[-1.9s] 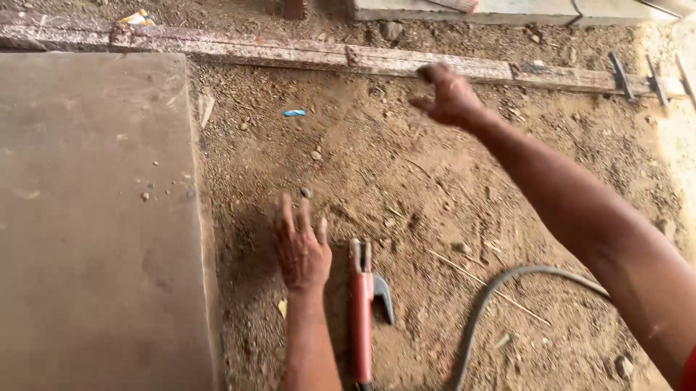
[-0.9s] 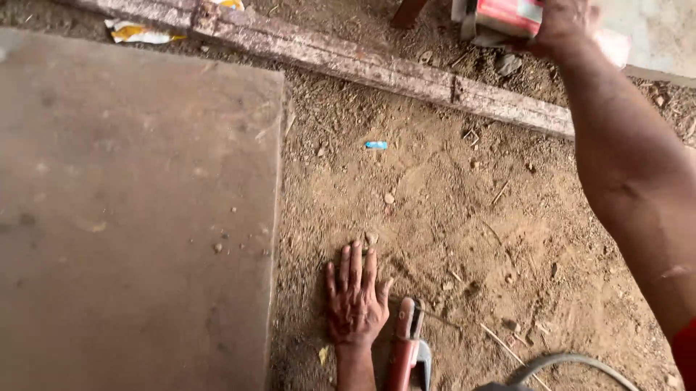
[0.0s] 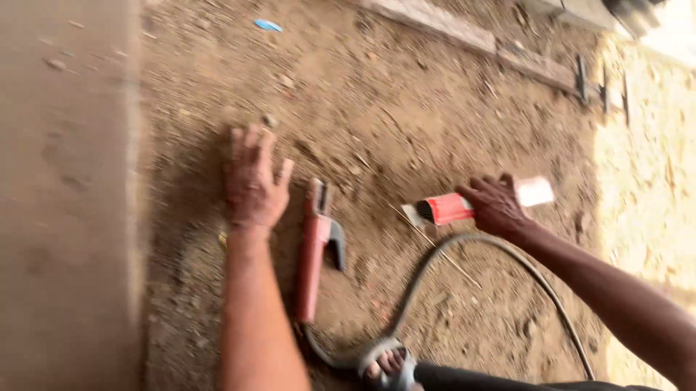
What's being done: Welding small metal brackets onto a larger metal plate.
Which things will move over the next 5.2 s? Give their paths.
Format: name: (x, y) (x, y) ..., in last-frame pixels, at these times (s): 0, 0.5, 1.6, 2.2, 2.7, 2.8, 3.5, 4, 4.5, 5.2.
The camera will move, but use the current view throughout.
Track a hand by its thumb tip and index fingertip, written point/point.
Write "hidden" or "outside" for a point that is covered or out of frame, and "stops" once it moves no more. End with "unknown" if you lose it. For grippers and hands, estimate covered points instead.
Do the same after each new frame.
red and white electrode box: (484, 201) (476, 164) (492, 203) (465, 215) (445, 213) (438, 212) (386, 206) stops
long pale welding rod: hidden hidden hidden hidden hidden hidden hidden (372, 167) (281, 184) (122, 180)
left hand: (292, 161)/(272, 131) (277, 223)/(265, 197) (374, 259)/(373, 255) (378, 270)/(381, 261) (385, 267)/(387, 253) (384, 267)/(386, 252) (381, 269)/(381, 255) (338, 267)/(338, 255) (314, 239)/(302, 217) (146, 177)/(141, 174)
right hand: (474, 205)/(456, 189) (424, 165)/(419, 167) (523, 161)/(528, 160) (490, 189)/(492, 186) (489, 189)/(489, 188) (487, 191)/(490, 192) (447, 170)/(439, 162) (368, 165)/(370, 156) (291, 187)/(289, 182) (325, 214)/(324, 208)

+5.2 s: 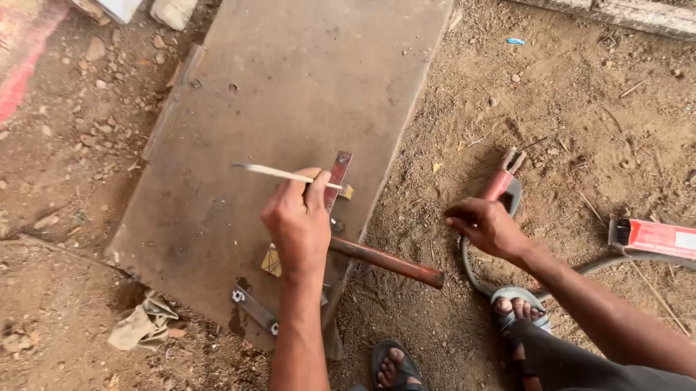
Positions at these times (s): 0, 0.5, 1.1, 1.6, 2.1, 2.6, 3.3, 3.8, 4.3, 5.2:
red electrode holder with cable: (499, 184) (499, 184) (499, 184) (499, 184) (499, 184) (507, 190) (655, 154) (511, 200) (463, 158) (443, 167)
long pale welding rod: (299, 177) (311, 169) (310, 168) (321, 166) (320, 155) (344, 142) (339, 120) (300, 140) (310, 141) (300, 141)
red flat metal bar: (337, 179) (332, 162) (336, 159) (339, 158) (340, 160) (357, 157) (339, 162) (327, 165) (332, 137) (321, 144)
small yellowish metal bracket: (346, 192) (346, 192) (342, 185) (347, 186) (341, 174) stops
left hand: (320, 175)/(314, 172) (328, 169)/(320, 168) (328, 167)/(322, 167) (336, 168)/(332, 168) (337, 163)/(331, 163) (355, 156)/(349, 153) (349, 143)/(344, 141) (322, 154)/(317, 155) (324, 144)/(318, 147) (319, 149)/(311, 151)
right hand: (450, 222)/(446, 215) (445, 226)/(442, 220) (340, 199)/(346, 174) (346, 192)/(348, 178) (445, 208)/(453, 182) (482, 202)/(492, 191) (628, 181)/(642, 146) (512, 189)/(510, 167) (443, 148)/(464, 144) (425, 162)/(447, 153)

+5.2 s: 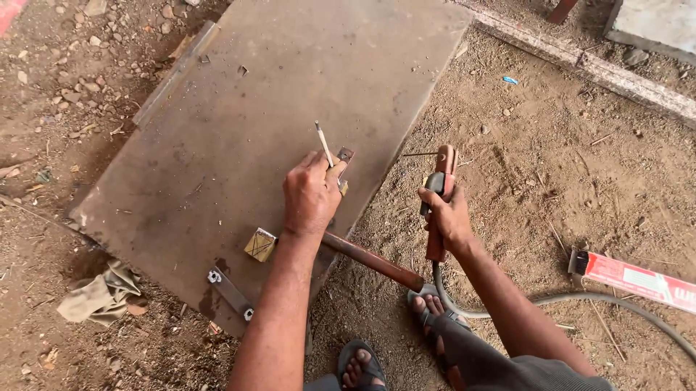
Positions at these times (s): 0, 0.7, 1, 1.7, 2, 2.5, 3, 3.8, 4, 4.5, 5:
red electrode holder with cable: (442, 200) (436, 204) (432, 204) (398, 218) (395, 217) (392, 219) (404, 217) (388, 231) (386, 229) (384, 230) (387, 225)
long pale welding rod: (326, 151) (328, 148) (322, 147) (314, 152) (319, 152) (322, 152) (323, 149) (331, 139) (331, 135) (331, 134) (320, 136)
red flat metal bar: (345, 157) (344, 158) (341, 157) (334, 158) (338, 159) (339, 159) (340, 157) (339, 155) (338, 153) (339, 155) (329, 156)
left hand: (341, 161)/(335, 162) (342, 163)/(337, 161) (339, 163)/(333, 162) (331, 164)/(325, 165) (334, 164)/(328, 164) (334, 165)/(330, 161) (334, 165)/(330, 159) (338, 158)/(335, 156) (338, 155)/(335, 153) (331, 157)/(330, 147) (329, 160)/(324, 153)
right hand: (421, 193)/(438, 189) (415, 200)/(432, 194) (414, 201)/(433, 196) (379, 243)/(402, 206) (375, 242)/(398, 211) (371, 245)/(395, 210) (379, 243)/(405, 206) (371, 263)/(394, 218) (371, 259)/(393, 214) (369, 259)/(392, 217) (372, 254)/(397, 210)

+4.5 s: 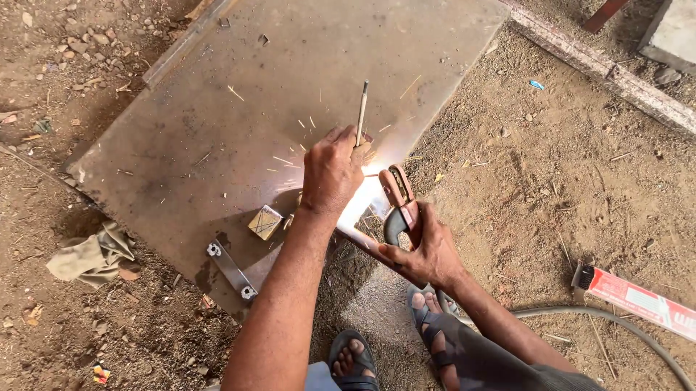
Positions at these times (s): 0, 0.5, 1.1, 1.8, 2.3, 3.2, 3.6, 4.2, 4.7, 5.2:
red electrode holder with cable: (409, 217) (412, 215) (410, 211) (422, 213) (417, 219) (410, 231) (411, 232) (411, 232) (408, 229) (429, 227)
long pale welding rod: (361, 118) (351, 119) (349, 123) (354, 123) (345, 128) (347, 127) (353, 128) (352, 128) (350, 124) (346, 116)
left hand: (358, 142)/(359, 132) (357, 144)/(353, 136) (359, 143)/(354, 139) (362, 145)/(360, 141) (363, 146)/(353, 148) (361, 149)/(353, 151) (366, 150)/(361, 150) (367, 150)/(359, 152) (362, 151)/(355, 149) (359, 142)/(351, 142)
right hand: (385, 247)/(410, 210) (388, 243)/(416, 203) (387, 238)/(414, 200) (393, 238)/(424, 206) (394, 245)/(422, 215) (392, 250)/(413, 224) (393, 253)/(414, 227) (393, 252)/(413, 224) (383, 251)/(407, 223) (408, 243)/(431, 220)

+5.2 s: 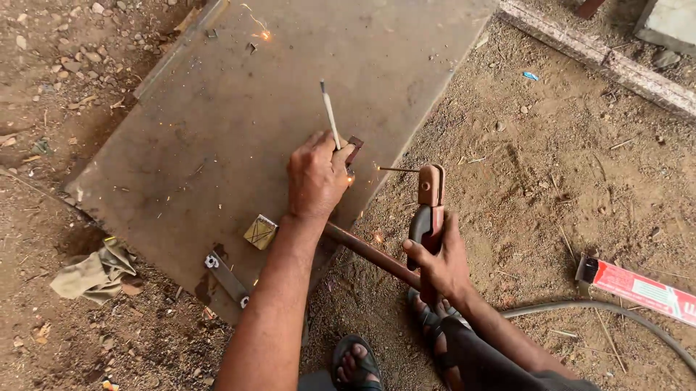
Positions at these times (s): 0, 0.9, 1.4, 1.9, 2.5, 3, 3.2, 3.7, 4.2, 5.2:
red electrode holder with cable: (431, 226) (435, 235) (428, 240) (394, 227) (381, 224) (379, 224) (378, 225) (376, 227) (373, 229) (370, 222)
long pale welding rod: (332, 121) (272, 140) (292, 198) (301, 218) (305, 220) (305, 222) (305, 223) (303, 225) (301, 228) (319, 265)
red flat metal bar: (352, 149) (341, 170) (325, 176) (314, 182) (316, 177) (315, 180) (315, 179) (314, 184) stops
small yellowish metal bracket: (349, 178) (349, 178) (337, 178) (321, 174) (326, 176) (327, 180) (328, 182) hidden hidden (324, 186)
left hand: (347, 145)/(340, 146) (302, 155)/(301, 151) (310, 201)/(303, 203) (326, 204)/(321, 213) (325, 208)/(323, 211) (324, 208)/(323, 212) (326, 210)/(324, 213) (324, 210)/(322, 213) (322, 213)/(320, 216) (338, 251)/(345, 252)
right hand: (408, 244)/(434, 219) (415, 249)/(438, 223) (416, 247)/(428, 231) (375, 243)/(396, 220) (363, 239)/(386, 210) (360, 238)/(379, 215) (361, 238)/(380, 218) (356, 242)/(378, 215) (355, 245)/(377, 220) (350, 241)/(374, 211)

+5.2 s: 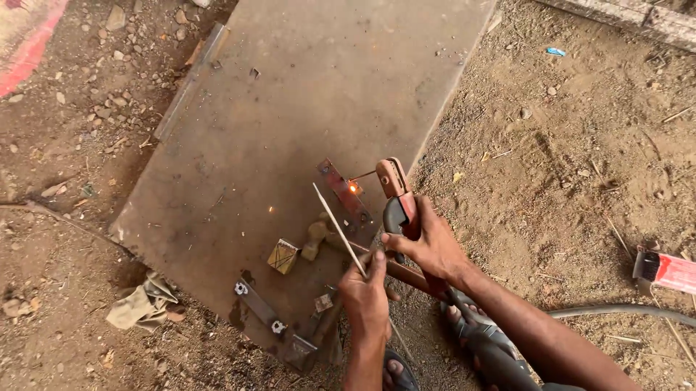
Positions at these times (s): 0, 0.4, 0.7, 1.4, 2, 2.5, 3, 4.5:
long pale welding rod: (361, 268) (366, 270) (364, 273) (364, 275) (364, 268) (366, 273) (366, 276) (335, 278)
left hand: (377, 252)/(385, 251) (385, 256)/(390, 250) (382, 256)/(388, 249) (383, 260)/(388, 253) (386, 254)/(388, 246) (386, 259)/(392, 252) (387, 262)/(389, 253) (358, 260)/(362, 254)

